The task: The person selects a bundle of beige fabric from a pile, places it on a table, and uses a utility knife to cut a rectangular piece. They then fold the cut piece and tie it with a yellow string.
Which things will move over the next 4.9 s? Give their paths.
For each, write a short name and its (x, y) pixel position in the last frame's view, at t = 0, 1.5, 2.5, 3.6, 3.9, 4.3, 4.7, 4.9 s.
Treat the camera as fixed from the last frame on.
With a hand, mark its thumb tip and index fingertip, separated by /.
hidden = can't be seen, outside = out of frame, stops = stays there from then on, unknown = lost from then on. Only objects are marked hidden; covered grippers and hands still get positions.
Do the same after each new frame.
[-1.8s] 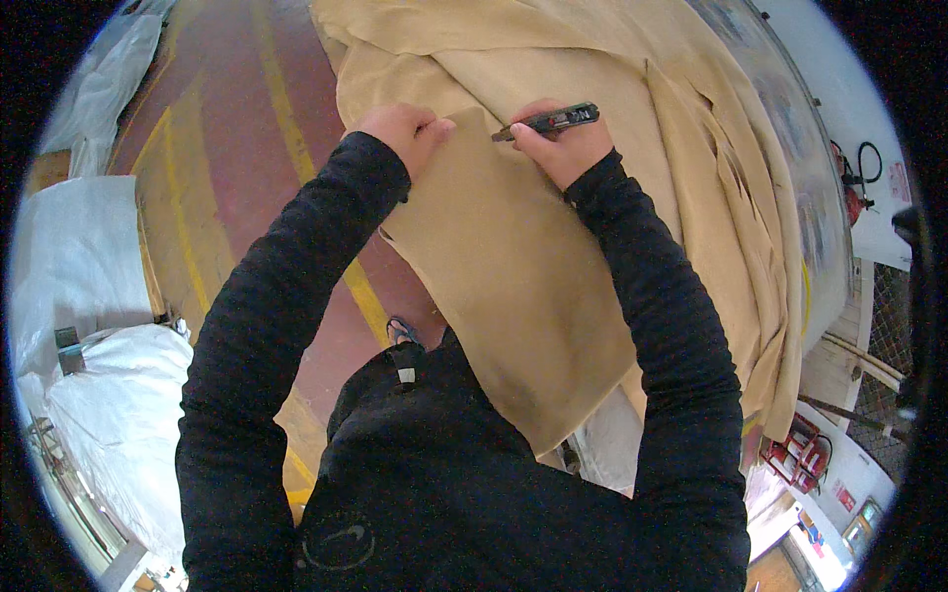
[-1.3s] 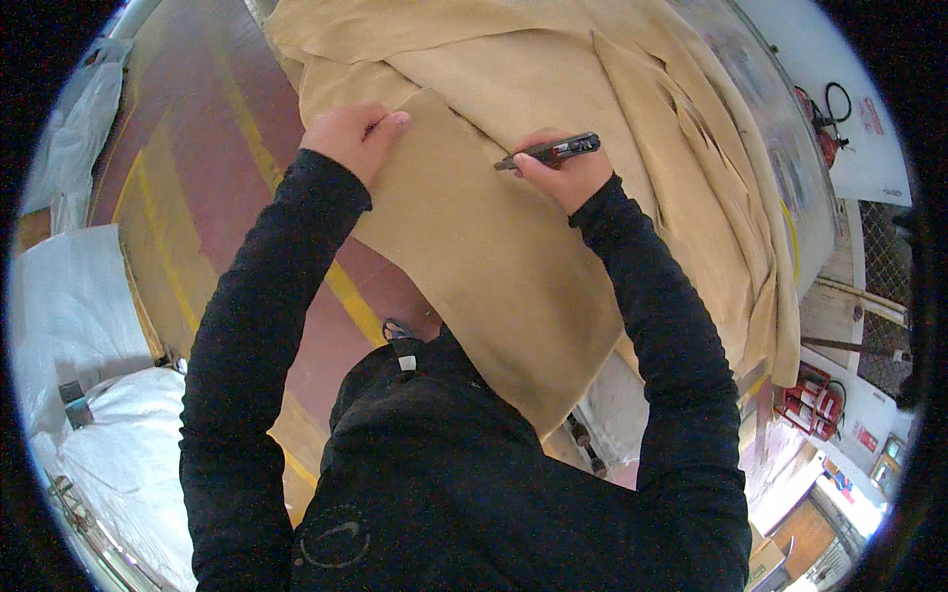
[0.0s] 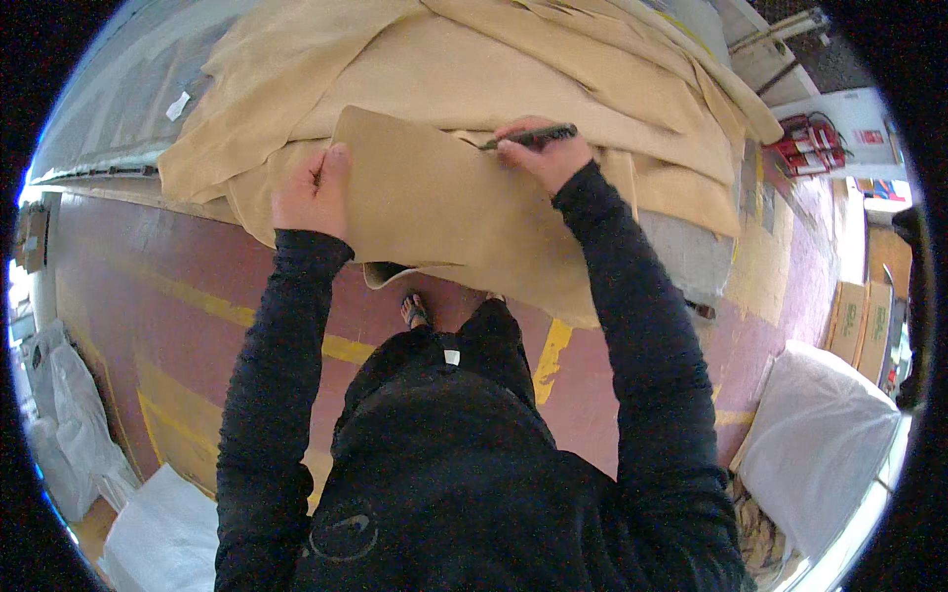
black utility knife: (533, 138) (534, 151) (529, 238) (606, 373) (653, 414) (738, 350) (685, 243) (685, 243)
small rectangular beige fabric piece: (407, 185) (405, 189) (410, 213) (397, 221) (523, 145) (502, 175) (492, 177) (495, 181)
left hand: (339, 147)/(331, 173) (322, 162)/(318, 188) (339, 176)/(340, 187) (409, 189)/(392, 188) (493, 72)/(498, 93) (450, 154)/(442, 150) (415, 180)/(408, 166) (414, 182)/(402, 164)
right hand: (503, 145)/(501, 139) (501, 147)/(510, 146) (503, 219)/(511, 213) (591, 362)/(601, 357) (657, 407)/(657, 401) (735, 346)/(731, 340) (688, 315)/(682, 301) (646, 392)/(634, 392)

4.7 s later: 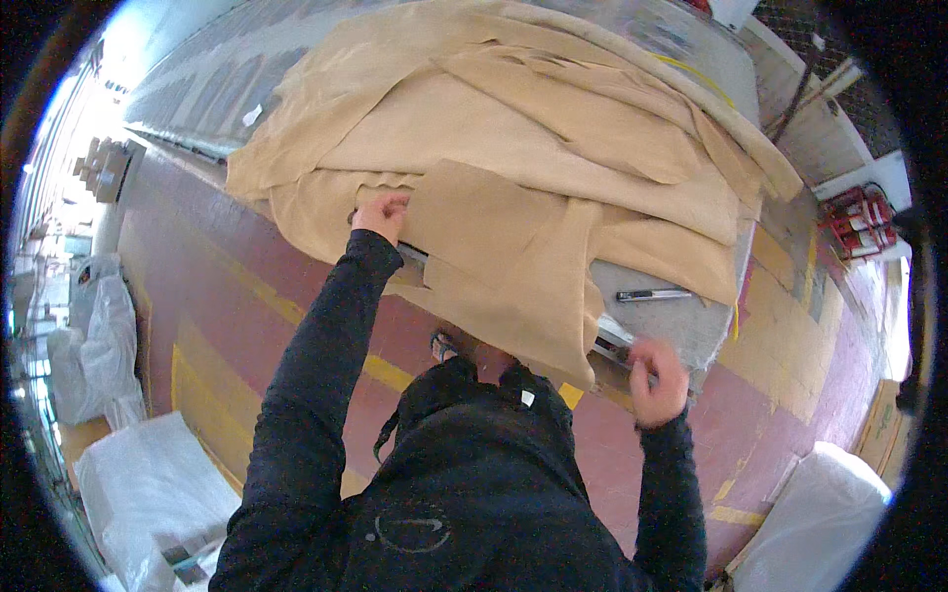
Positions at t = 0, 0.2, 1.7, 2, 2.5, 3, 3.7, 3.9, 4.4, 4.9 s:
small rectangular beige fabric piece: (467, 215) (469, 218) (492, 291) (517, 367) (479, 305) (495, 295) (387, 195) (365, 122) (364, 121) (350, 126)
dark red pen: hidden hidden (521, 479) (531, 435) (475, 380) (510, 369) (524, 207) (457, 156) (297, 110) (310, 83)
left hand: (405, 210)/(404, 199) (399, 211)/(393, 196) (451, 250)/(499, 259) (431, 417)/(474, 423) (409, 294)/(440, 282) (421, 266)/(443, 262) (355, 165)/(368, 172) (322, 100)/(344, 108) (333, 95)/(342, 96) (327, 94)/(338, 93)
right hand: (644, 373)/(638, 356) (603, 453)/(592, 450) (519, 474)/(525, 469) (506, 402)/(530, 379) (452, 349)/(463, 335) (486, 352)/(494, 335) (587, 152)/(522, 196) (502, 95)/(451, 128) (300, 61)/(305, 87) (308, 77)/(316, 77)

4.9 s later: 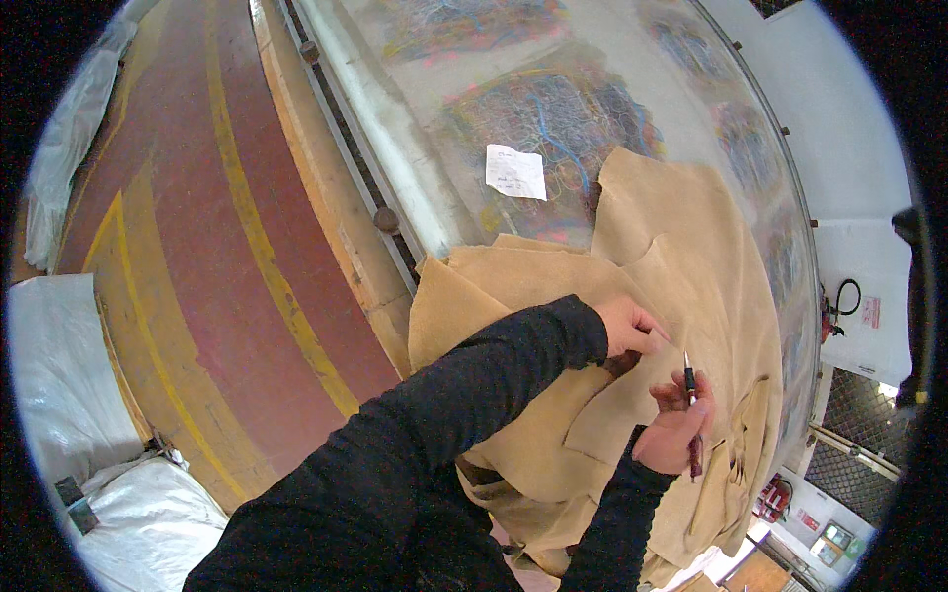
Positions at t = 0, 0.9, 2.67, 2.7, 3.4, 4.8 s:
small rectangular beige fabric piece: (625, 403) (617, 386) (602, 379) stops
dark red pen: (692, 419) (678, 402) (658, 387) (658, 387) (661, 380) (671, 383)
left hand: (654, 345)/(657, 349) (639, 320)/(659, 319) (625, 256)/(660, 323) (624, 255)/(659, 322) (626, 253)/(662, 319) (622, 249)/(651, 312)
right hand: (700, 398)/(694, 380) (669, 374)/(673, 355) (639, 354)/(642, 345) (639, 351)/(643, 343) (642, 343)/(645, 337) (654, 349)/(656, 342)

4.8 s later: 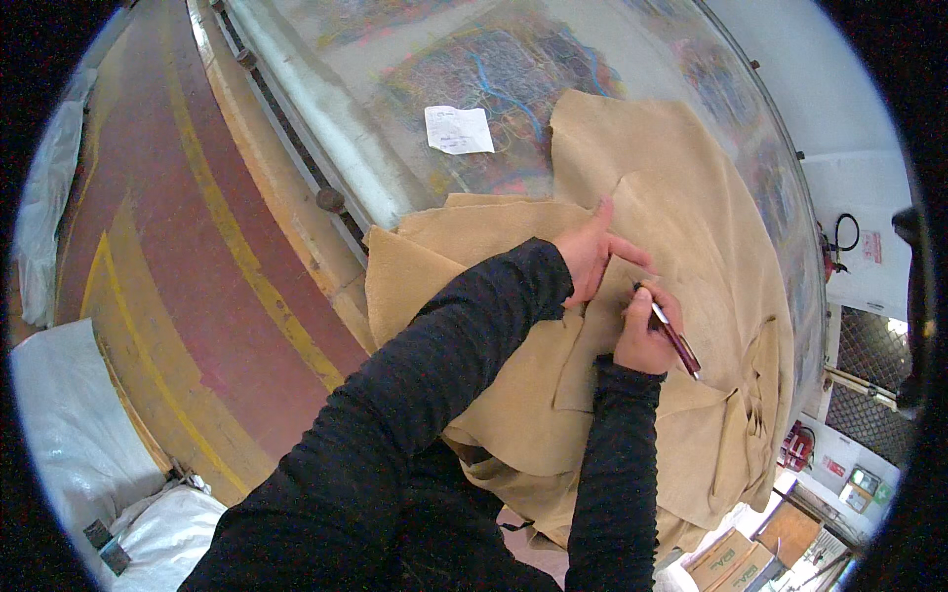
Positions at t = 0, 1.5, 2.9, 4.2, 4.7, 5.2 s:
small rectangular beige fabric piece: (595, 340) (609, 341) outside outside outside outside
dark red pen: (668, 330) (687, 472) outside outside outside outside
left hand: (594, 196)/(636, 259) (610, 247)/(618, 235) outside outside outside outside
right hand: (643, 296)/(645, 288) (708, 482)/(707, 456) outside outside outside outside

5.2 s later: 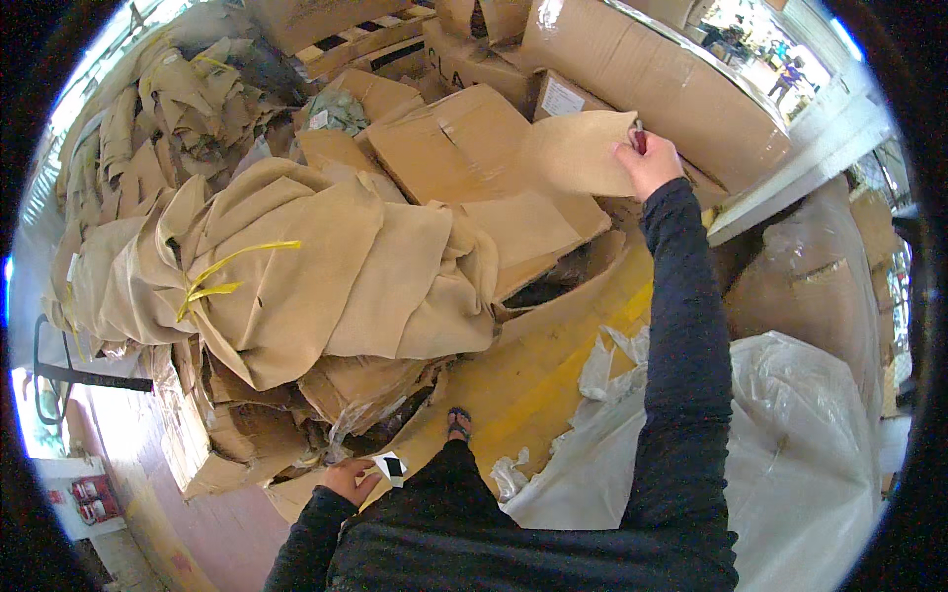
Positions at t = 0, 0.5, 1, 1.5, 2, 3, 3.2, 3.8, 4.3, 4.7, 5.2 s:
small rectangular beige fabric piece: (582, 152) (592, 160) (551, 154) hidden hidden hidden hidden hidden hidden hidden hidden
dark red pen: (638, 139) (615, 131) (594, 89) (583, 144) (280, 577) outside outside outside outside outside outside
left hand: (379, 478)/(369, 467) (372, 492)/(363, 487) (356, 486)/(348, 482) (325, 499)/(326, 494) unknown
right hand: (614, 147)/(622, 153) (592, 129)/(592, 119) (567, 93)/(582, 111) (557, 135)/(558, 145) (280, 584)/(275, 576) outside unknown

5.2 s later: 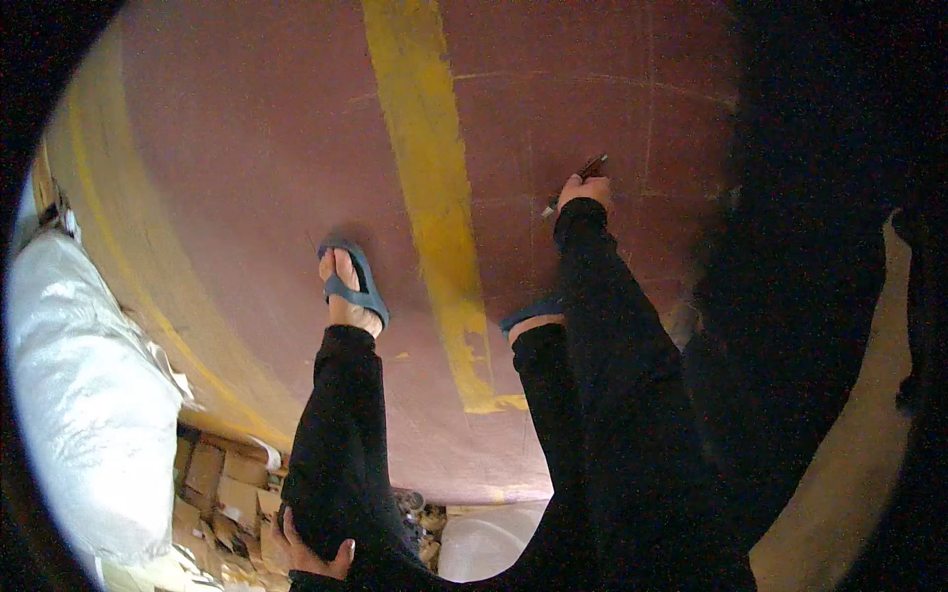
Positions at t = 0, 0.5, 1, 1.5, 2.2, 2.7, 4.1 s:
dark red pen: (579, 181) (672, 509) outside hidden hidden hidden hidden
left hand: (351, 545)/(286, 509) (285, 580)/(281, 557) (114, 393)/(117, 367) (253, 559)/(245, 521) outside/(397, 577) (403, 580)/(433, 541) unknown
right hand: (565, 179)/(582, 181) (691, 502)/(725, 485) outside (452, 551)/(435, 531) (464, 515)/(455, 501) (412, 555)/(404, 537) (676, 548)/(683, 530)

